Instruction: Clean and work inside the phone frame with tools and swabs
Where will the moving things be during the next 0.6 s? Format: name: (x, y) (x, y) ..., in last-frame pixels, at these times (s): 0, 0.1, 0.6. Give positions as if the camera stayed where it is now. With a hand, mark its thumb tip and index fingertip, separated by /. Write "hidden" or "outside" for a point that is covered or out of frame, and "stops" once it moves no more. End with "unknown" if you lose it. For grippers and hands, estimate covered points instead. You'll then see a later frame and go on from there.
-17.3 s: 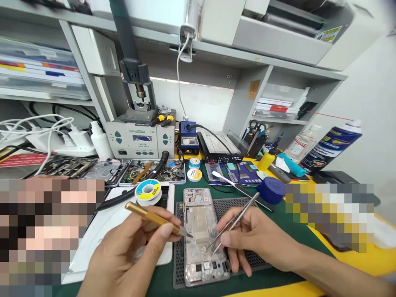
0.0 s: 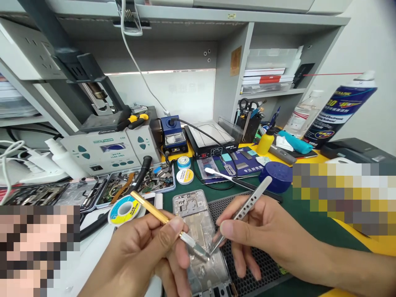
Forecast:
right hand: (220, 234)/(221, 228) (217, 235)/(218, 230) (218, 244)/(226, 240)

